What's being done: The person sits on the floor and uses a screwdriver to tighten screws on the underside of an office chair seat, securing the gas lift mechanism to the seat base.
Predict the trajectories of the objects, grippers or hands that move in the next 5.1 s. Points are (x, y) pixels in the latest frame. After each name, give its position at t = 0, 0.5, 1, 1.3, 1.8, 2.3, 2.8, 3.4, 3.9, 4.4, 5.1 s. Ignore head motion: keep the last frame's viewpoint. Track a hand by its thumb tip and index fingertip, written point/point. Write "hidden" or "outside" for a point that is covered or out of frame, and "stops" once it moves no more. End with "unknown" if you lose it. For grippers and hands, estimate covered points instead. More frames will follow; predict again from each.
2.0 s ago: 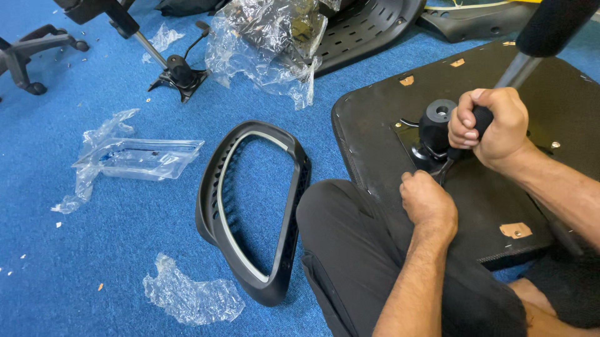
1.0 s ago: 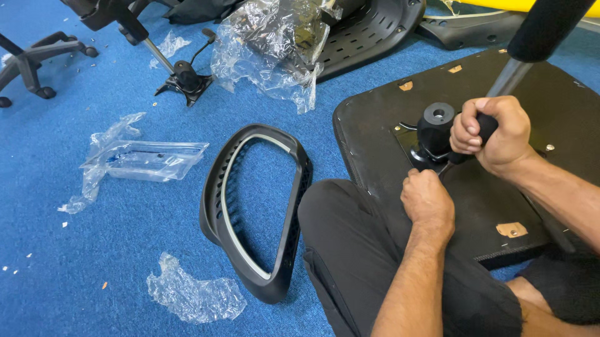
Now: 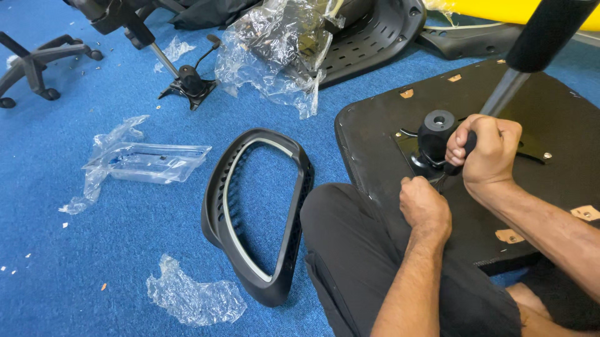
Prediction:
black-handled screwdriver: (468, 145) (518, 153) outside outside outside outside outside outside outside outside outside
left hand: (427, 194)/(426, 189) (435, 185)/(429, 182) (531, 167)/(524, 162) (540, 164)/(539, 154) (539, 162)/(537, 153) (536, 160)/(534, 151) (537, 161)/(536, 149) (538, 160)/(535, 153) (551, 149)/(535, 148) (546, 148)/(533, 146) (543, 148)/(533, 148)
right hand: (472, 124)/(463, 146) (558, 112)/(546, 130) outside outside outside outside outside outside outside outside outside

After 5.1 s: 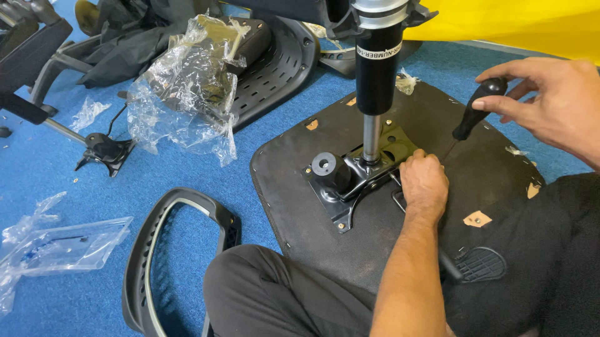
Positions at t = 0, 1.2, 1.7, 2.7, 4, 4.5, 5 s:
left hand: (444, 166)/(436, 166) (442, 178)/(436, 169) (440, 170)/(434, 165) stops
right hand: (480, 106)/(486, 83) (484, 116)/(487, 92) (506, 104)/(477, 93) (505, 107)/(481, 91) (486, 114)/(493, 90) (497, 112)/(497, 90) (508, 111)/(487, 97)

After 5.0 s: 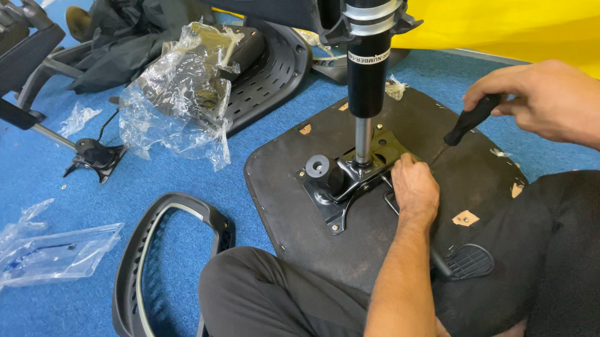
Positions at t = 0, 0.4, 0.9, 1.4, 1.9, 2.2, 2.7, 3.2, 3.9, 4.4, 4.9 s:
right hand: (488, 116)/(469, 103) (487, 115)/(467, 107) (476, 112)/(460, 103) (472, 112)/(455, 97) (463, 118)/(451, 94) (467, 117)/(453, 96) (481, 112)/(460, 95) (476, 116)/(462, 95) (472, 117)/(454, 97) (461, 117)/(462, 97) (472, 114)/(466, 95)

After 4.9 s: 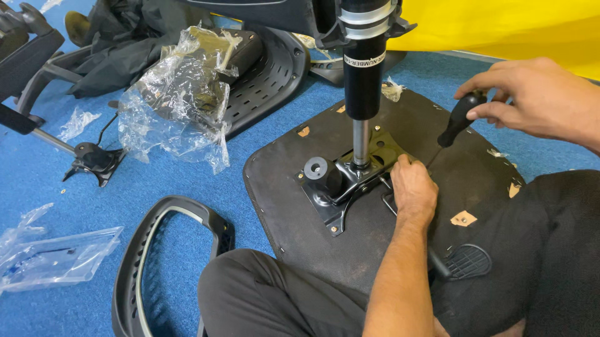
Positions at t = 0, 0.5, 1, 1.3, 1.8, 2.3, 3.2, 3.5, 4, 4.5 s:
right hand: (472, 116)/(465, 97) (482, 114)/(463, 97) (465, 110)/(480, 97) (482, 119)/(466, 100) (479, 116)/(467, 99) (468, 117)/(456, 96) (456, 113)/(477, 100) (460, 117)/(457, 93) (462, 113)/(469, 92) (461, 115)/(462, 92)

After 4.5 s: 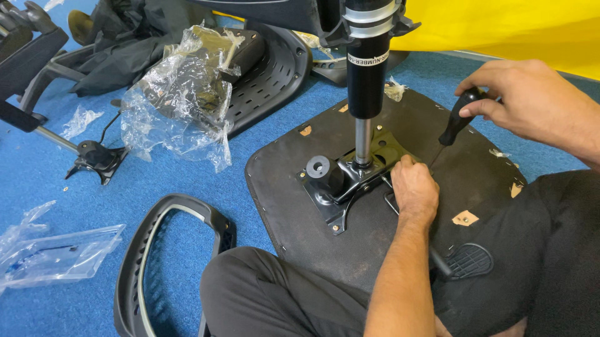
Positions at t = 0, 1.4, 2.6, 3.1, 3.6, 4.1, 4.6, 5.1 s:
right hand: (462, 115)/(463, 91) (458, 119)/(449, 98) (462, 113)/(454, 93) (467, 117)/(457, 95) (462, 115)/(460, 89) (468, 122)/(450, 100) (454, 114)/(464, 94) (467, 121)/(451, 99)

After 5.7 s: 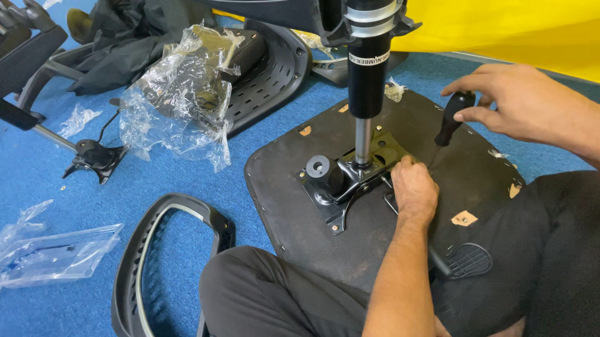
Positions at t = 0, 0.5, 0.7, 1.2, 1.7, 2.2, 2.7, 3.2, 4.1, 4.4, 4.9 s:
right hand: (460, 119)/(452, 94) (461, 122)/(450, 99) (462, 120)/(450, 99) (466, 118)/(454, 96) (456, 115)/(470, 95) (467, 114)/(466, 100) (471, 118)/(450, 99) (464, 119)/(445, 101) (457, 117)/(456, 95) (455, 114)/(469, 92) (466, 116)/(452, 94)

